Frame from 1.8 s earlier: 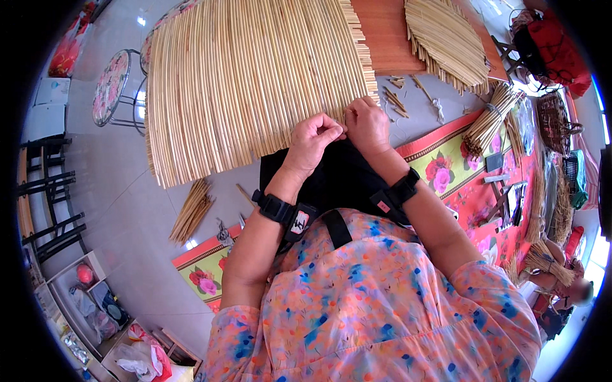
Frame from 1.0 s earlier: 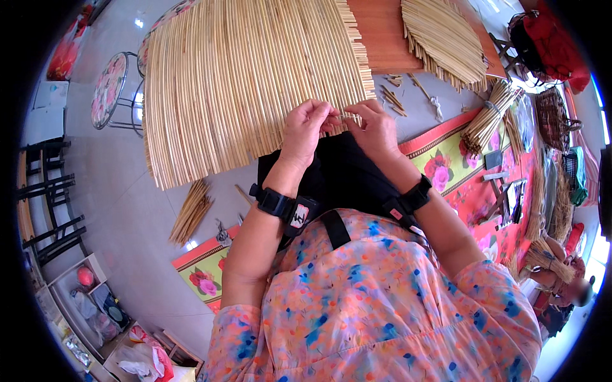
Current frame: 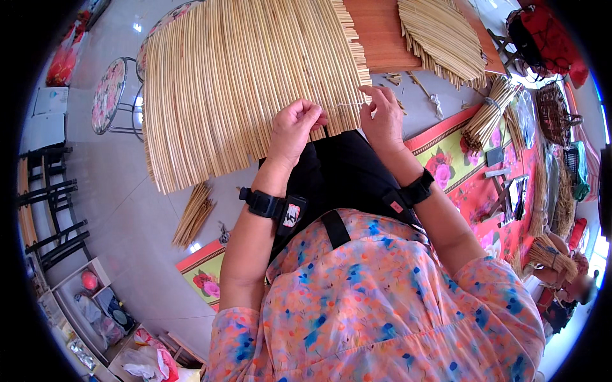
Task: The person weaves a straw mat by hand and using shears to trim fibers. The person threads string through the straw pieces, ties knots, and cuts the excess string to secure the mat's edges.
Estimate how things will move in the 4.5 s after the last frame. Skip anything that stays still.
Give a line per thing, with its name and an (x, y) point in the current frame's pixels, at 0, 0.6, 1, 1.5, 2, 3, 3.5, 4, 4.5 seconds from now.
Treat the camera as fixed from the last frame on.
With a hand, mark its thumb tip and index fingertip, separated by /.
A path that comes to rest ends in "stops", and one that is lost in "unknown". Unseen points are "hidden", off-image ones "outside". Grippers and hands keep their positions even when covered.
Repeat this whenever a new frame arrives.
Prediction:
thin white string: (344, 105) (331, 113) (324, 107) (296, 111) (307, 128) (327, 136) (310, 120) (306, 115) (313, 118)
left hand: (318, 106)/(322, 112) (317, 103)/(322, 110) (290, 84)/(297, 93) (257, 100)/(269, 108) (260, 115)/(271, 121) (317, 141)/(317, 133) (296, 125)/(299, 128) (302, 133)/(307, 132) (315, 139)/(310, 105)
right hand: (362, 106)/(360, 94) (337, 118)/(341, 116) (339, 116)/(343, 116) (315, 121)/(304, 95) (320, 128)/(312, 134) (333, 138)/(336, 136) (321, 129)/(312, 115) (318, 113)/(315, 113) (317, 119)/(315, 115)

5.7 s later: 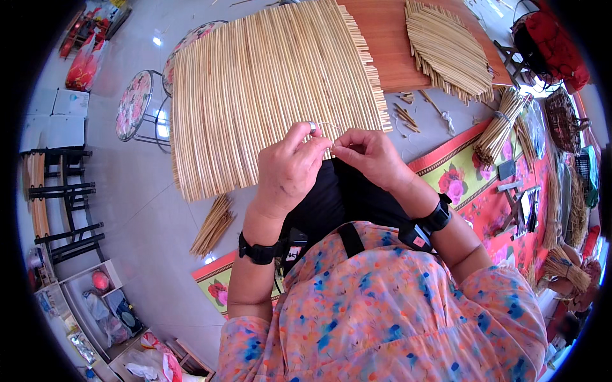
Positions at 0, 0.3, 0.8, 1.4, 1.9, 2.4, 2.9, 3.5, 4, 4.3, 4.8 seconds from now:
left hand: (321, 149)/(322, 143) (325, 151)/(325, 146) (315, 145)/(312, 143) (313, 143)/(311, 142) (312, 140)/(312, 137) (333, 144)/(334, 134) (325, 142)/(326, 145) (314, 135)/(316, 139) (324, 136)/(326, 138) (323, 135)/(326, 136) (327, 130)/(330, 131)
right hand: (334, 150)/(335, 150) (336, 150)/(335, 151) (333, 158)/(334, 157) (337, 145)/(340, 143) (344, 139)/(345, 120) (338, 137)/(337, 135) (367, 134)/(369, 127) (353, 135)/(356, 132) (352, 132)/(355, 129) (351, 133)/(353, 129) (346, 141)/(347, 135)

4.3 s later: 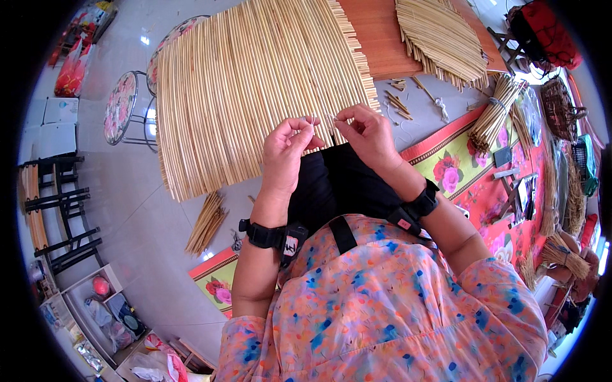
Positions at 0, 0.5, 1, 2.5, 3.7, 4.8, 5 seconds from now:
thin white string: (325, 119) (326, 123) (322, 127) (333, 130) (335, 129) (346, 124) (345, 123)
left hand: (310, 127)/(313, 128) (313, 122)/(317, 123) (302, 128)/(306, 129) (327, 134)/(328, 136) (330, 137)/(329, 138) (337, 130)/(332, 129) (336, 130)/(330, 129)
right hand: (339, 123)/(342, 119) (334, 132)/(335, 126) (333, 129)/(332, 127) (338, 127)/(335, 128) (338, 122)/(332, 121) (356, 127)/(356, 117) (353, 123)/(356, 121)

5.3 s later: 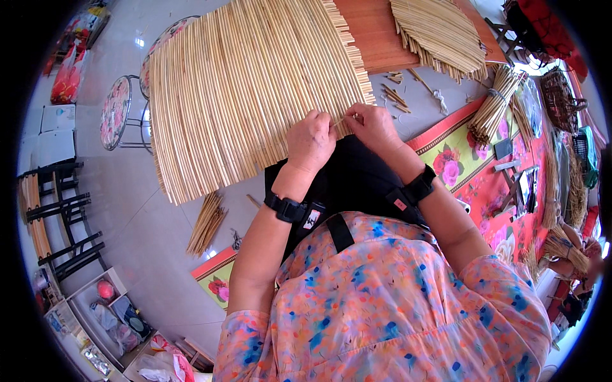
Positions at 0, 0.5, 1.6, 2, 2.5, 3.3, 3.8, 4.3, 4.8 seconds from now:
thin white string: (339, 119) (335, 125) (338, 122) (335, 125) (327, 126) (334, 129) (346, 142) (342, 129) (337, 125)
left hand: (331, 127)/(326, 127) (323, 138)/(319, 136) (326, 134)/(320, 134) (325, 132)/(320, 133) (316, 133)/(312, 136) (317, 150)/(317, 147) (341, 159)/(342, 158) (326, 149)/(331, 149) (328, 130)/(333, 132)
right hand: (348, 119)/(351, 117) (348, 118)/(351, 114) (355, 112)/(355, 102) (343, 124)/(344, 110) (343, 120)/(345, 118) (349, 118)/(350, 116) (347, 114)/(348, 117) (359, 106)/(359, 105) (342, 126)/(343, 118)

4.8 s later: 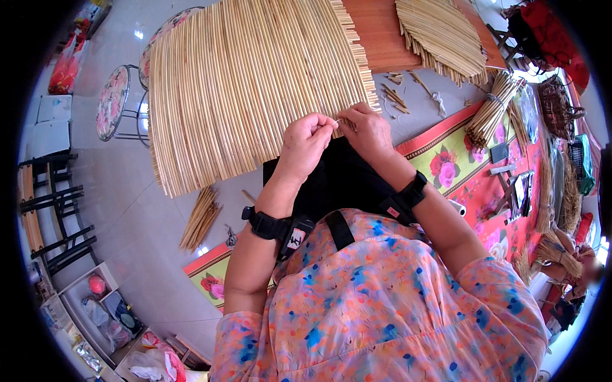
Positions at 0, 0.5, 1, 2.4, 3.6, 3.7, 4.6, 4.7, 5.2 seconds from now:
left hand: (331, 127)/(336, 129) (335, 129)/(342, 128) (315, 126)/(320, 126) (315, 121)/(316, 113) (338, 114)/(337, 111) (339, 116)/(336, 115) (340, 113)/(339, 107) (340, 114)/(338, 111) (336, 115)/(334, 112)
right hand: (343, 123)/(345, 116) (344, 119)/(344, 114) (345, 116)/(346, 116) (353, 122)/(359, 123) (351, 124)/(352, 120) (357, 128)/(358, 125) (346, 122)/(351, 113) (345, 120)/(351, 115) (352, 122)/(353, 120)

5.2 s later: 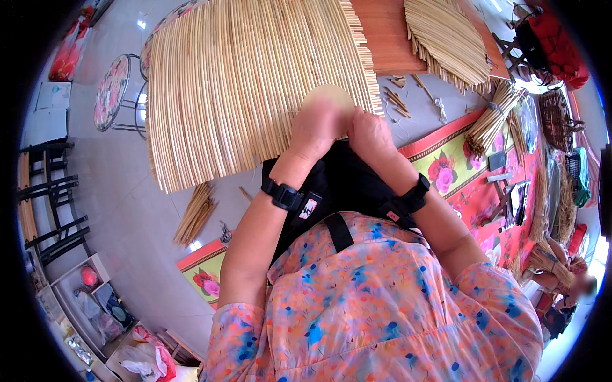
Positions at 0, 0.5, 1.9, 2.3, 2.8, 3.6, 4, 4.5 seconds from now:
green-handled shears: hidden hidden (255, 234) (221, 246) (315, 190) (327, 177) (332, 174) (338, 171)
left hand: (340, 116)/(338, 113) (339, 115)/(337, 112) (265, 251)/(259, 252) (231, 248)/(225, 241) (325, 221)/(323, 212) (333, 202)/(336, 204) (339, 196)/(340, 199) (343, 194)/(347, 196)

